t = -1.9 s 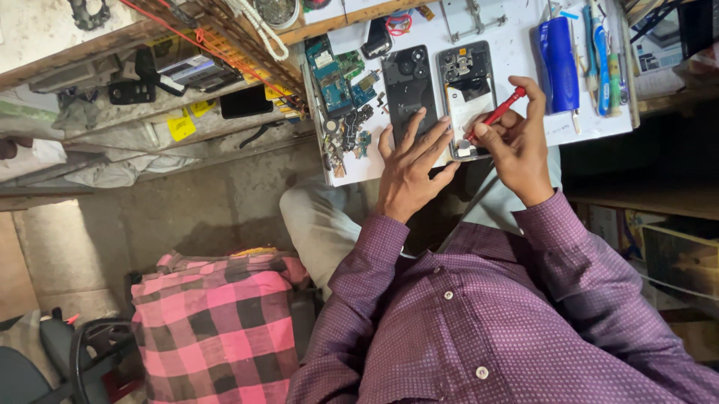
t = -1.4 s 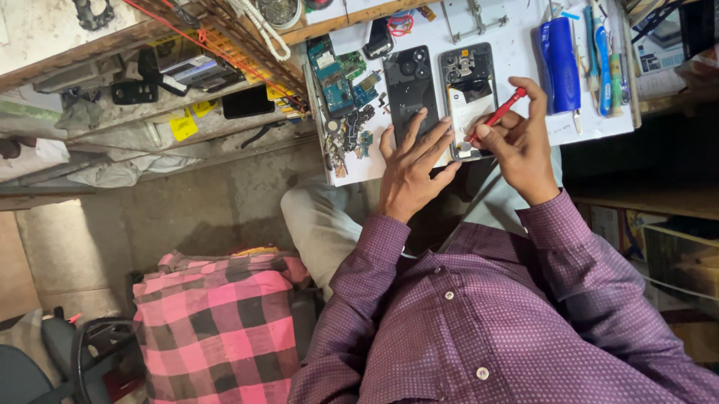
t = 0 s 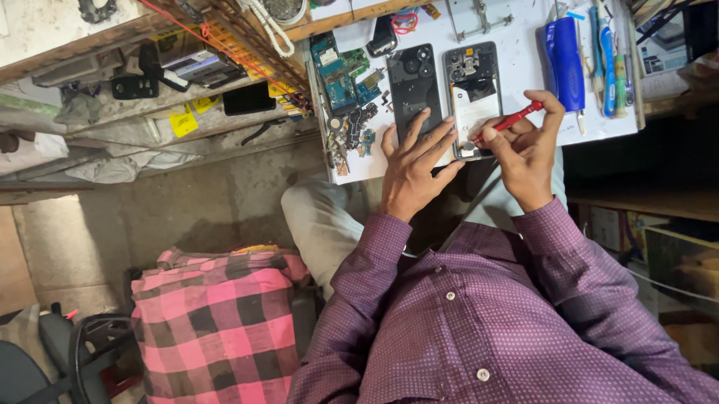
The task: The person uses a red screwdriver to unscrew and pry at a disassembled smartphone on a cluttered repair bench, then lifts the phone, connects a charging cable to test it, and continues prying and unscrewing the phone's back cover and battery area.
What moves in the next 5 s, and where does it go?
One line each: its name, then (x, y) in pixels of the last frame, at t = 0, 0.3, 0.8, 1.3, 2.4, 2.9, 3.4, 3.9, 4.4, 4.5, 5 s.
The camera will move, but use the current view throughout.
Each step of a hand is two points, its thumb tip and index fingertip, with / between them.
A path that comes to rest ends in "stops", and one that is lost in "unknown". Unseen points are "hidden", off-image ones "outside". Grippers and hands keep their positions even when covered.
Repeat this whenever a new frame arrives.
red screwdriver: (508, 121) (505, 121) (505, 122) (506, 117) (501, 119) (526, 121) (524, 121) (497, 137) (487, 133) (487, 131) (482, 137)
left hand: (459, 165)/(454, 136) (460, 164)/(454, 135) (460, 165)/(454, 135) (459, 164)/(453, 136) (459, 164)/(453, 135) (472, 162)/(465, 127) stops
right hand: (488, 131)/(527, 100) (485, 132)/(520, 99) (484, 132)/(521, 99) (486, 129)/(521, 89) (483, 135)/(516, 86) (505, 132)/(554, 93) (504, 132)/(550, 93) (487, 146)/(504, 115) (482, 137)/(485, 109) (490, 143)/(491, 110) (486, 145)/(484, 118)

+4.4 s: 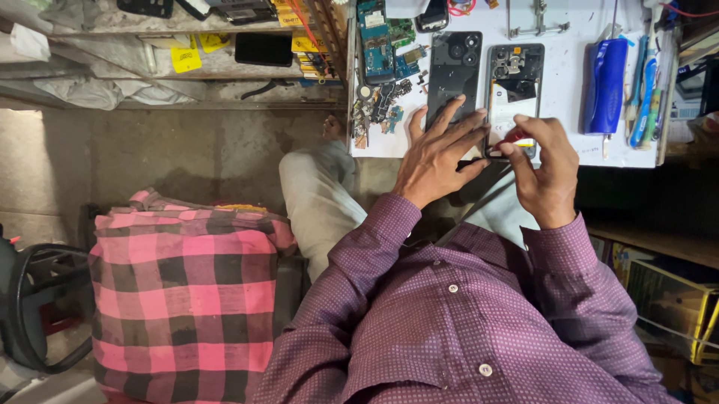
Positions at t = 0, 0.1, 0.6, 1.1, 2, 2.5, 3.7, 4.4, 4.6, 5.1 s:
red screwdriver: (512, 137) (511, 136) (507, 140) (503, 142) (515, 142) (514, 138) (549, 129) (563, 133) stops
left hand: (484, 164)/(485, 132) (484, 164)/(486, 131) (481, 165)/(483, 134) (483, 165)/(483, 137) (483, 163)/(485, 132) (482, 165)/(484, 133) (485, 164)/(487, 126) (476, 145)/(507, 123) (482, 144)/(516, 122) (492, 142)/(549, 104)
right hand: (504, 141)/(518, 112) (510, 149)/(523, 115) (507, 149)/(516, 120) (499, 149)/(510, 130) (502, 148)/(521, 127) (502, 147)/(529, 116) (523, 143)/(584, 111) (533, 140)/(604, 122) stops

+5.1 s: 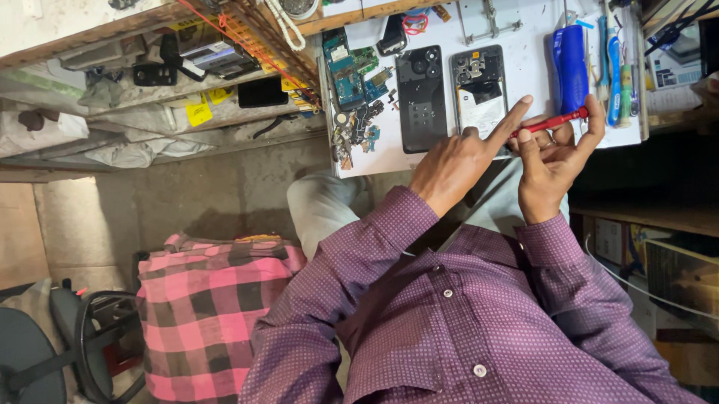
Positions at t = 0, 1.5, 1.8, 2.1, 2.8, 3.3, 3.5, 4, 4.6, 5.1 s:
red screwdriver: (548, 125) (522, 132) (530, 130) (568, 123) (540, 75) (531, 96) stops
opened smartphone with cracked screen: (481, 101) (480, 103) (480, 103) (480, 103) (480, 103) (480, 103) (480, 103) (481, 104) (481, 105) (486, 126)
left hand: (481, 143)/(526, 98) (430, 137)/(429, 128) (439, 155)/(435, 153) (441, 152)/(435, 152) (407, 107)/(403, 104) (412, 95)/(411, 82) (429, 126)/(427, 117) (457, 154)/(449, 139) (459, 163)/(453, 148) (475, 142)/(477, 139)
right hand: (522, 132)/(589, 107) (497, 145)/(543, 114) (504, 144)/(555, 113) (538, 133)/(601, 110) (528, 105)/(526, 71) (465, 158)/(482, 115) (457, 167)/(469, 124) (480, 163)/(483, 140) (492, 162)/(493, 158) (495, 174)/(501, 176)

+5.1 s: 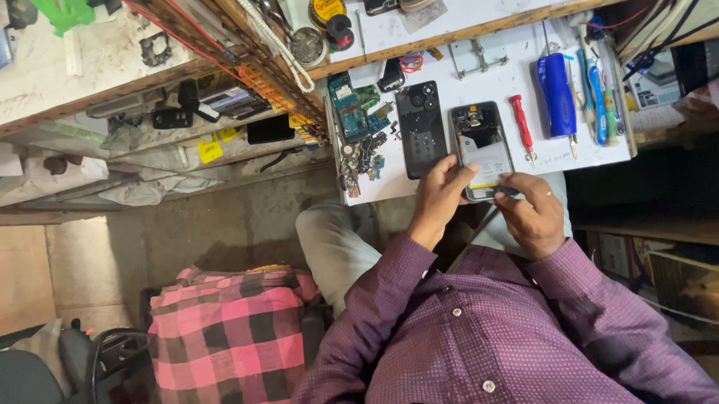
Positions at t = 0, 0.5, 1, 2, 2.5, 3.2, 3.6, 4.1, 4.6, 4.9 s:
opened smartphone with cracked screen: (483, 150) (493, 125) (492, 148) (480, 161) (480, 161) (479, 166) (467, 179) (441, 179) (433, 185) (433, 185)
left hand: (474, 165)/(476, 163) (497, 172)/(482, 149) (463, 110)/(462, 89) (449, 118)/(462, 103) (448, 119)/(461, 104) (447, 122)/(454, 102) (457, 159)/(489, 143) (430, 162)/(456, 143) (423, 168)/(448, 149) (425, 169)/(449, 150)
right hand: (496, 195)/(501, 196) (486, 157)/(507, 105) (523, 138)/(470, 130) (513, 148)/(458, 145) (511, 148)/(458, 149) (513, 149)/(456, 151) (498, 158)/(471, 154) (553, 137)/(548, 144) (598, 36)/(615, 34) (608, 20)/(620, 24)

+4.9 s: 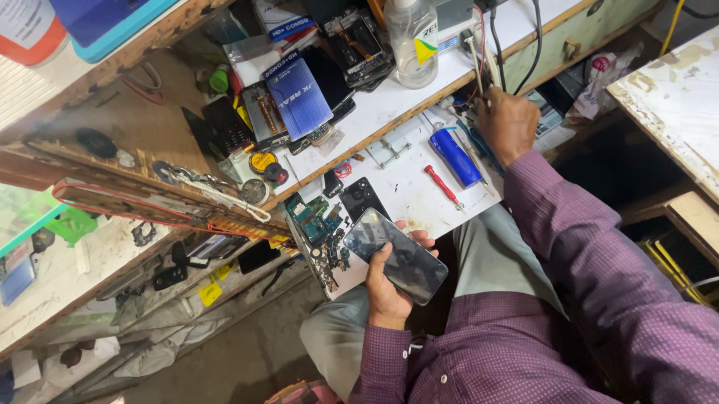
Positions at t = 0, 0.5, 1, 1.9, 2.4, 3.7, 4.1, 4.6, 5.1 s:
opened smartphone with cracked screen: (395, 256) (400, 255) (400, 256) (403, 256) (434, 206) (440, 233) (402, 215) (399, 195) (398, 198)
white charging cable: (494, 79) (498, 80) (496, 77) (519, 91) (533, 172) (551, 221) (550, 217) (546, 185) (554, 191)
left hand: (386, 245)/(403, 222) (392, 244)/(408, 222) (391, 245)/(407, 223) (393, 246)/(410, 223) (409, 185)/(457, 173) (421, 212)/(463, 201) (386, 197)/(426, 177) (366, 175)/(392, 152) (367, 177)/(399, 158)
right hand: (474, 94)/(484, 93) (486, 97)/(491, 93) (486, 95)/(494, 93) (522, 105)/(530, 98) (539, 228)/(542, 225) (631, 258)/(612, 236) (573, 246)/(559, 211) (502, 235)/(497, 201) (466, 245)/(463, 225)

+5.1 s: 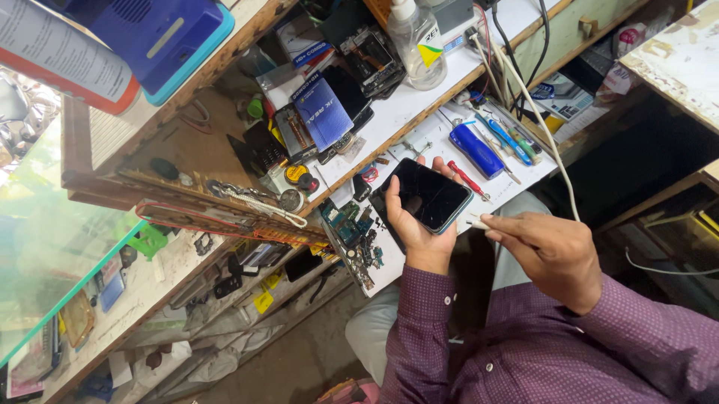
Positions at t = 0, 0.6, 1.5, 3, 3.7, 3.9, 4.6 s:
opened smartphone with cracked screen: (425, 196) (426, 198) (432, 195) (437, 194) (436, 194) (437, 195) (458, 186)
white charging cable: (562, 168) (567, 181) (565, 179) (574, 185) stops
left hand: (393, 179)/(422, 158) (395, 181)/(417, 159) (412, 180)/(426, 151) (386, 193)/(453, 158) (386, 194)/(453, 159) (386, 194)/(452, 160) (449, 192)/(442, 178)
right hand: (493, 234)/(487, 214) (487, 236)/(480, 224) (485, 244)/(480, 231) (482, 257)/(489, 238) (483, 259)/(488, 240) (482, 259)/(494, 233) (501, 231)/(497, 201)

